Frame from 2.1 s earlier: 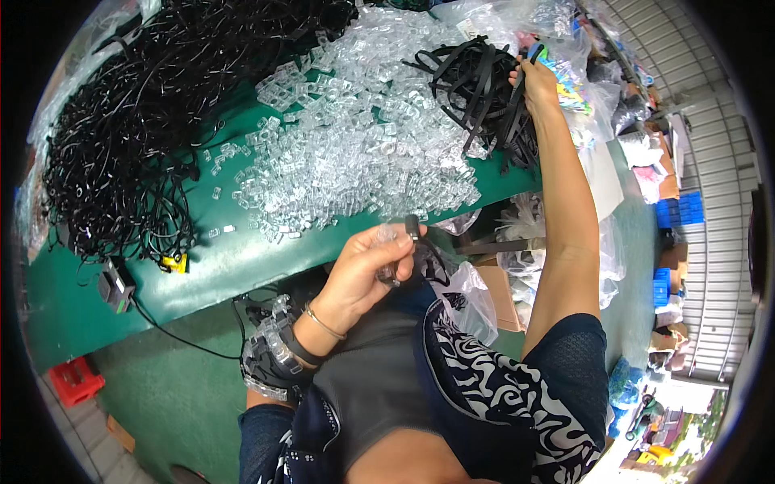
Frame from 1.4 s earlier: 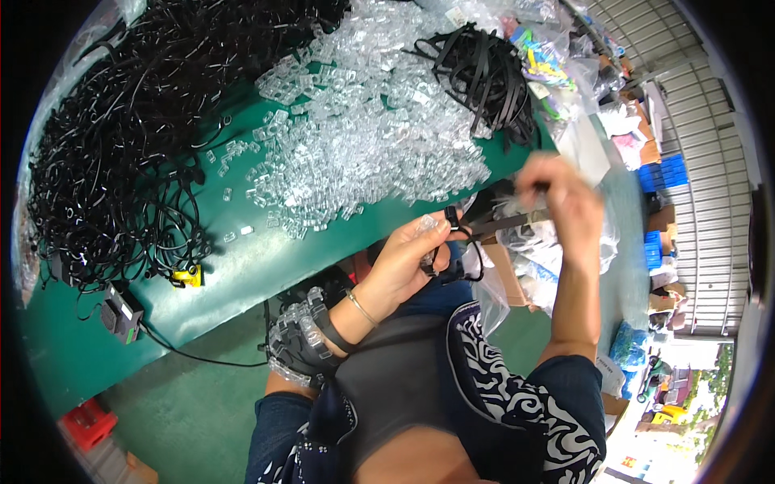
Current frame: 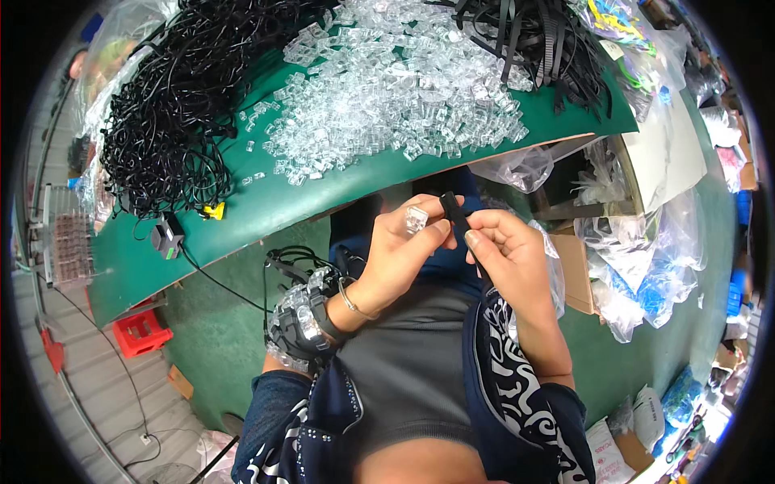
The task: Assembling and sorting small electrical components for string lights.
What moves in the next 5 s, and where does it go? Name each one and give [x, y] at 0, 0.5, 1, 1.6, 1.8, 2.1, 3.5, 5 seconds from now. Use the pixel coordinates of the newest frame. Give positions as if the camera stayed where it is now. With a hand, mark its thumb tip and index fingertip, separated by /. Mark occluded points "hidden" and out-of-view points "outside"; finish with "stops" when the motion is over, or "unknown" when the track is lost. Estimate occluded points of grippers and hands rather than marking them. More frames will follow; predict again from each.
thin black strap with metal buckle: [449, 201] [450, 220] [461, 227] [468, 255] [469, 271] [470, 288] hidden [481, 235]
flat black strap: [464, 232] [467, 258] [470, 255] [473, 269] [470, 280] [474, 295] [492, 270] [502, 185]
handful of clear plastic clips: [415, 219] [417, 245] [444, 252] [432, 262] [435, 269] [441, 277] [467, 275] [398, 172]
left hand: [442, 221]/[457, 201] [444, 243]/[453, 217] [450, 247]/[458, 217] [456, 268]/[461, 259] [455, 285]/[458, 276] [455, 296]/[460, 288] [478, 291]/[466, 288] [405, 169]/[399, 166]
right hand: [470, 236]/[468, 225] [464, 237]/[457, 238] [468, 230]/[462, 231] [480, 242]/[468, 238] [479, 258]/[470, 260] [478, 276]/[471, 275] [510, 248]/[496, 259] [506, 195]/[493, 193]

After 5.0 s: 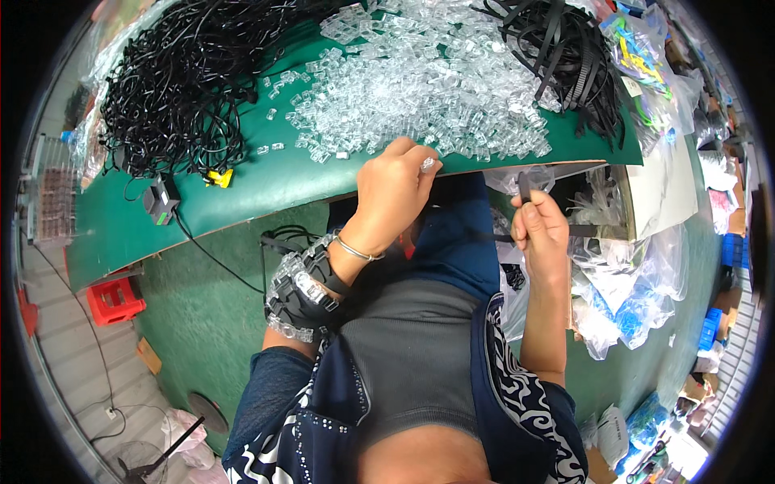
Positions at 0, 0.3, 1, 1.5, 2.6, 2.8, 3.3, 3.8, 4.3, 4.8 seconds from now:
thin black strap with metal buckle: [499, 238] [476, 235] [468, 234] hidden hidden hidden hidden hidden hidden hidden
flat black strap: [526, 194] [513, 196] [492, 199] [492, 201] [480, 235] [477, 240] [493, 204] [470, 223] [463, 220] [450, 220]
handful of clear plastic clips: [427, 165] [436, 161] [429, 159] [415, 176] [424, 217] [424, 218] [438, 194] [462, 220] [444, 203] [424, 204]
bundle of black straps with clear clips: [303, 293] [308, 283] [303, 283] [301, 292] [301, 305] [302, 306] [296, 297] [294, 311] [285, 314] [291, 311]
left hand: [436, 164]/[429, 159] [436, 162]/[438, 153] [427, 162]/[431, 148] [446, 187]/[451, 181] [456, 222]/[454, 227] [452, 222]/[448, 230] [439, 189]/[446, 190] [461, 222]/[466, 223] [428, 196]/[439, 209] [405, 193]/[420, 213]
right hand: [528, 203]/[515, 200] [516, 207]/[505, 205] [497, 211]/[487, 210] [495, 213]/[486, 208] [459, 232]/[472, 220] [452, 239]/[468, 221] [494, 220]/[498, 208] [475, 226]/[472, 212] [462, 225]/[460, 210] [451, 230]/[452, 216]

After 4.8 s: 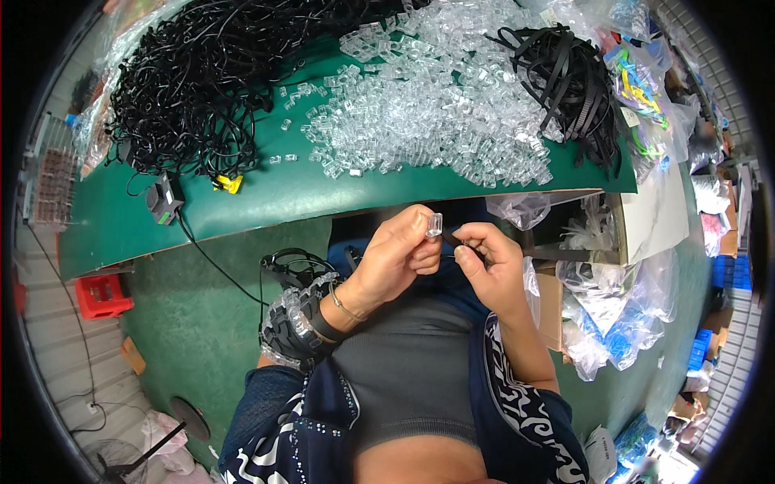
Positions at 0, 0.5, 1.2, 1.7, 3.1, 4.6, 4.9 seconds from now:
flat black strap: [455, 242] [460, 240] [455, 246] [448, 256] [472, 277] [477, 255] [460, 223]
handful of clear plastic clips: [435, 225] [449, 239] [445, 245] [451, 255] [463, 280] [460, 256] [453, 240]
bundle of black straps with clear clips: [299, 322] [298, 324] [294, 322] [294, 323] [306, 325] [297, 325] [324, 300]
left hand: [417, 214]/[431, 234] [443, 238]/[445, 240] [439, 234]/[445, 232] [433, 255]/[427, 257] [458, 274]/[458, 290] [444, 254]/[456, 266] [443, 238]/[463, 238]
right hand: [456, 251]/[458, 238] [460, 239]/[468, 232] [444, 262]/[451, 237] [447, 264]/[452, 244] [469, 274]/[472, 271] [468, 256]/[476, 234] [440, 270]/[444, 259]

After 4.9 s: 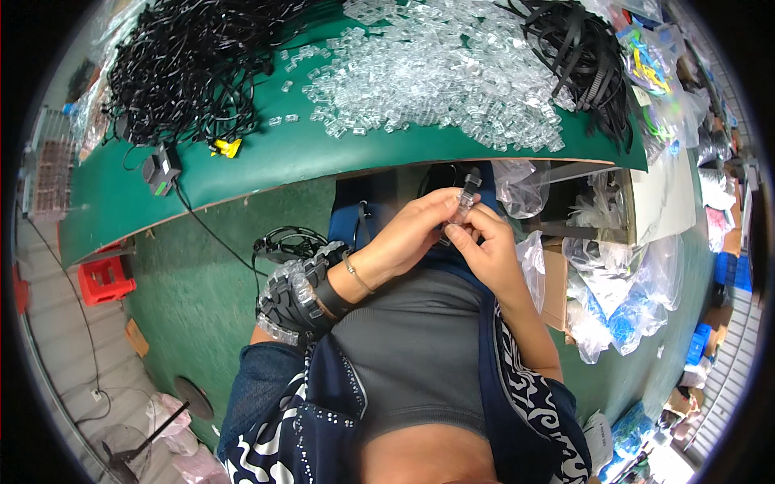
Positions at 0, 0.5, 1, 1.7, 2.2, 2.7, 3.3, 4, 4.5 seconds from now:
flat black strap: [471, 185] [410, 209] hidden hidden hidden hidden hidden hidden hidden
bundle of black straps with clear clips: [333, 261] [345, 251] [418, 238] [435, 231] [443, 260] [557, 247] [604, 324] [549, 273] [517, 272]
large clear plastic bag: [529, 266] [529, 266] [529, 266] [529, 266] [529, 266] [529, 266] [520, 273] [540, 268] [518, 277]
left hand: [454, 200]/[474, 202] [523, 210]/[530, 213] [549, 204]/[553, 205] [551, 210]/[554, 209] [532, 232]/[537, 227] [510, 220]/[520, 215] [520, 252]/[524, 216] [551, 219]/[548, 225] [545, 220]/[543, 225]
right hand: [450, 234]/[454, 223] [405, 272]/[410, 248] [427, 298]/[455, 224] [424, 269]/[450, 223] [480, 248]/[481, 218] [529, 234]/[540, 226] [582, 327]/[595, 314] [500, 289]/[510, 276] [543, 279]/[542, 272]

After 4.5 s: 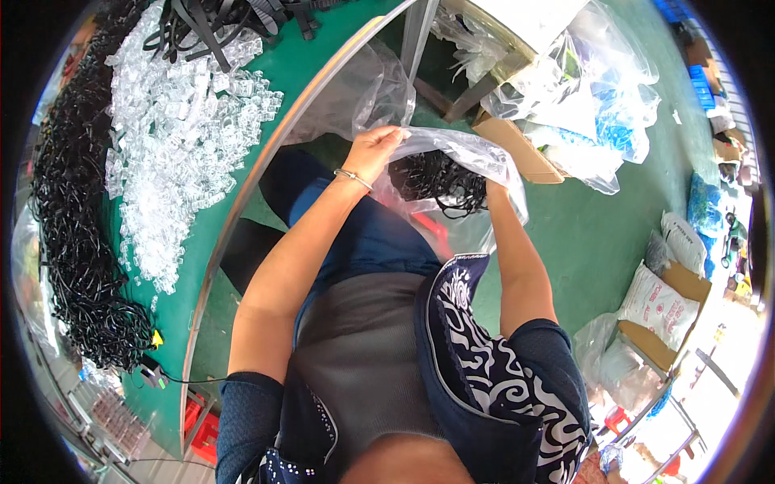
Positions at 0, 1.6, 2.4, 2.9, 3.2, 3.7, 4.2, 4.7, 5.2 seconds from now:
bundle of black straps with clear clips: [448, 184] hidden [421, 189] stops
large clear plastic bag: [451, 191] [451, 201] [420, 185] [439, 189] [441, 187] [410, 194] [410, 191] [416, 179] [457, 162]
left hand: [401, 134]/[408, 137] [374, 198]/[373, 204] [364, 137]/[372, 140] [396, 185]/[387, 153] [377, 156]/[372, 153] [354, 155]/[355, 146] [367, 161]/[367, 151] [377, 165]/[390, 140] [378, 168]/[384, 155]
right hand: [491, 157]/[486, 150] [466, 194]/[457, 200] [445, 172]/[435, 176] [443, 249]/[438, 239] [445, 256]/[440, 249] [436, 326]/[435, 318] [466, 332]/[464, 322] [472, 224]/[464, 216] [493, 120]/[503, 100]

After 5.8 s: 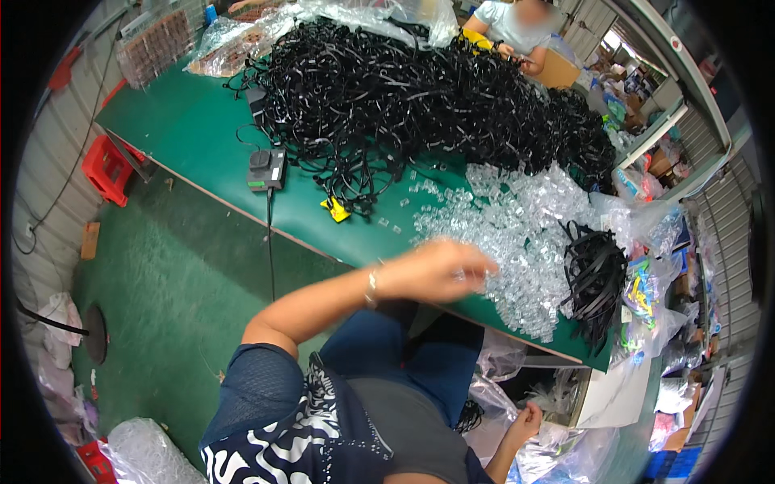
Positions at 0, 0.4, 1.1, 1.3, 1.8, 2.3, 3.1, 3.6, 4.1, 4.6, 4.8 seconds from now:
thin black strap with metal buckle: hidden hidden [344, 44] [338, 47] [317, 58] [426, 205] [457, 358] [452, 367] [467, 348] [458, 342] [458, 341]
flat black strap: hidden hidden hidden hidden hidden hidden hidden [593, 311] [596, 397] [455, 374] [455, 361]
left hand: [477, 285]/[493, 272] [357, 88]/[355, 68] [346, 36]/[348, 37] [336, 34]/[337, 36] [301, 50]/[307, 48] [405, 170]/[420, 169] [457, 351]/[458, 351] [451, 367]/[454, 367] [459, 346]/[470, 346] [448, 345]/[460, 339] [447, 350]/[458, 340]
right hand: [527, 413]/[529, 406] [481, 343]/[477, 334] [466, 317]/[463, 308] [465, 315]/[462, 306] [464, 311]/[461, 305] [470, 322]/[477, 297] [494, 358]/[494, 349] [594, 304]/[596, 313] [614, 378]/[617, 368] [462, 384]/[464, 375] [458, 370]/[455, 362]

